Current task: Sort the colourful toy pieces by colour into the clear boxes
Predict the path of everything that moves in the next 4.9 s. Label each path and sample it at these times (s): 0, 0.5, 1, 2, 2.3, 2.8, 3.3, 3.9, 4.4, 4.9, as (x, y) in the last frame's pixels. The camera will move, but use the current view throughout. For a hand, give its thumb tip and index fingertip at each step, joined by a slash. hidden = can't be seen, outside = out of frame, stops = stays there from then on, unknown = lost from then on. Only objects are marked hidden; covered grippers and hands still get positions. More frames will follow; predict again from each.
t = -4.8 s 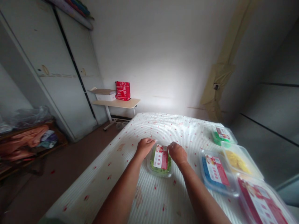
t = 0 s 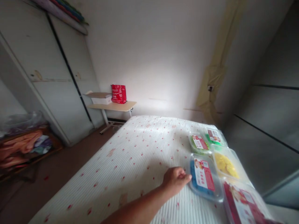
clear box of lime-green pieces: (199, 144) (199, 144) (199, 144) (199, 144) (199, 144) (194, 142) (150, 139) (147, 139) (126, 137) (123, 137)
clear box of blue pieces: (204, 175) (202, 180) (130, 176) (104, 162) stops
clear box for red pieces: (244, 203) hidden hidden (124, 169) stops
clear lid with red and white label: (245, 202) hidden hidden (124, 166) stops
bunch of red toy pieces: (242, 205) hidden hidden (124, 170) stops
left hand: (190, 177)/(184, 181) (188, 182)/(184, 182) (120, 173)/(116, 176) (95, 163)/(95, 162) (91, 165)/(92, 163) stops

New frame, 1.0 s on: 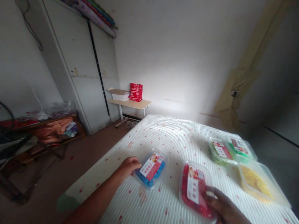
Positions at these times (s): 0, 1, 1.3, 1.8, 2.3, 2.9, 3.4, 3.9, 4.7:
clear box of lime-green pieces: (221, 152) (221, 152) (221, 152) (216, 148) (168, 138) (164, 137) (144, 133) stops
clear box of blue pieces: (151, 169) (126, 151) stops
left hand: (141, 165)/(137, 167) (118, 151)/(117, 151) (116, 152)/(115, 151) stops

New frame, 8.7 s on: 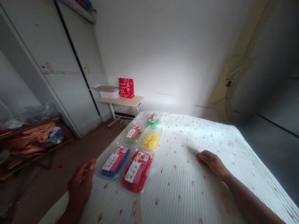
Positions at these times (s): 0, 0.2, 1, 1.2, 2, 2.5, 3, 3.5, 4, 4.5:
clear box for red pieces: (137, 170) (137, 170) (147, 176) (167, 185) (187, 167) (188, 173) (179, 161) (171, 156) (171, 156) (175, 157)
clear lid with red and white label: (137, 168) (137, 168) (147, 173) (168, 182) (187, 163) (190, 171) (183, 160) (177, 158) (181, 160) (185, 162)
bunch of red toy pieces: (137, 172) (137, 172) (148, 178) (170, 188) (187, 168) (189, 174) (179, 162) (172, 157) (174, 161) (177, 160)
left hand: (92, 166)/(94, 161) (115, 178)/(113, 166) (143, 198)/(148, 181) (162, 208)/(170, 190) (175, 179)/(167, 154) (176, 170)/(178, 161) (175, 156)/(178, 151) (176, 159)/(166, 146) (175, 159)/(167, 146) (177, 161)/(168, 146)
right hand: (198, 155)/(199, 158) (223, 178)/(221, 178) (222, 180)/(221, 184) (221, 180)/(221, 185) (208, 166)/(202, 164) (191, 150)/(189, 149) (190, 148)/(190, 145) (184, 179)/(185, 182) (190, 176)/(187, 172) (187, 174)/(185, 160)

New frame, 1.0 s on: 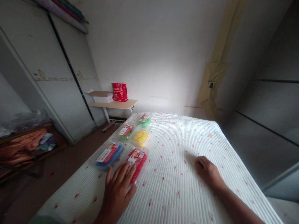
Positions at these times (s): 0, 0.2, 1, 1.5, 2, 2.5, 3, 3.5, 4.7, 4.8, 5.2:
clear box for red pieces: (135, 164) (152, 169) (170, 155) (170, 159) (163, 151) (156, 147) (155, 147) (159, 148) (159, 148) (159, 147) (157, 146)
clear lid with red and white label: (135, 162) (152, 166) (170, 152) (171, 157) (166, 149) (160, 147) (163, 148) (167, 150) (172, 148) (172, 148) (176, 145)
bunch of red toy pieces: (136, 166) (153, 171) (170, 156) (170, 159) (162, 151) (156, 147) (157, 149) (160, 148) (163, 152) stops
left hand: (132, 182)/(136, 167) (147, 187)/(153, 171) (161, 166)/(155, 147) (158, 156)/(162, 151) (159, 145)/(163, 143) (159, 148)/(152, 139) (158, 147)/(153, 139) (160, 149)/(154, 139) (159, 150)/(153, 139) stops
right hand: (197, 163)/(197, 167) (197, 163)/(197, 167) (185, 151)/(182, 152) (172, 140)/(172, 140) (171, 139)/(173, 137) (164, 162)/(165, 165) (170, 160)/(168, 157) (169, 160)/(168, 150) (177, 156)/(173, 145) (178, 156)/(174, 145) (180, 155)/(177, 144)

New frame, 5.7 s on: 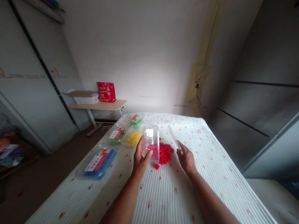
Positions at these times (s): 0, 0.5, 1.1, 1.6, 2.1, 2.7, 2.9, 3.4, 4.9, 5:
clear box for red pieces: (151, 145) (149, 144) (145, 143) (149, 144) (170, 132) (204, 133) stops
clear lid with red and white label: (175, 139) (179, 140) (180, 145) (183, 148) (183, 148) (183, 148) (183, 148) (181, 147) (187, 147) (189, 144)
clear box of yellow pieces: (134, 138) (134, 138) (134, 138) (134, 138) (134, 138) (134, 138) (134, 138) (134, 139) (144, 144) (144, 144)
plain clear lid: (134, 136) (134, 136) (134, 136) (134, 136) (134, 136) (134, 136) (134, 136) (134, 137) (144, 141) (144, 141)
left hand: (150, 150)/(143, 137) (147, 151)/(140, 136) (140, 150)/(137, 136) (135, 146)/(140, 137) (143, 146)/(146, 139) (142, 145)/(143, 142) (137, 144)/(138, 142) (136, 148)/(134, 144) (143, 153)/(143, 148) (143, 151)/(143, 144)
right hand: (179, 150)/(177, 141) (187, 151)/(181, 143) (182, 157)/(180, 149) (164, 162)/(161, 149) (178, 146)/(178, 145) (207, 143)/(209, 138) (207, 142)/(211, 135) (180, 159)/(179, 156) (191, 155)/(190, 157) (194, 151)/(194, 153)

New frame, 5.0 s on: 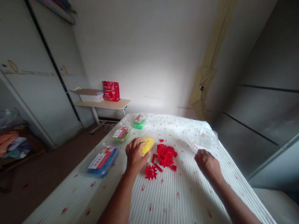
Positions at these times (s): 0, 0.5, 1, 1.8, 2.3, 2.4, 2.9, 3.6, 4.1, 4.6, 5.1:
clear lid with red and white label: (193, 147) (191, 148) (204, 162) (210, 169) stops
clear box of yellow pieces: (147, 144) (146, 144) (146, 144) (144, 144) (147, 147) (148, 147) (150, 147) (153, 148) (154, 147) (153, 146) (156, 147)
plain clear lid: (147, 142) (147, 142) (147, 142) (145, 142) (149, 144) (150, 144) (152, 144) (158, 143) (167, 140) (171, 141) (175, 140)
left hand: (146, 152)/(146, 145) (149, 154)/(140, 138) (147, 152)/(142, 141) (146, 149)/(132, 136) (153, 152)/(141, 136) (153, 152)/(141, 137) (152, 154)/(141, 136) (154, 156)/(150, 140) (154, 155)/(153, 140) (154, 153)/(145, 137) (154, 156)/(161, 143)
right hand: (198, 155)/(198, 157) (204, 151)/(203, 157) (224, 171)/(222, 177) (173, 154)/(167, 150) (155, 154)/(154, 154) (155, 153)/(156, 156) (157, 155)/(158, 159) (164, 149)/(161, 144) (171, 145)/(168, 141) (176, 145)/(173, 142) (179, 144)/(176, 141)

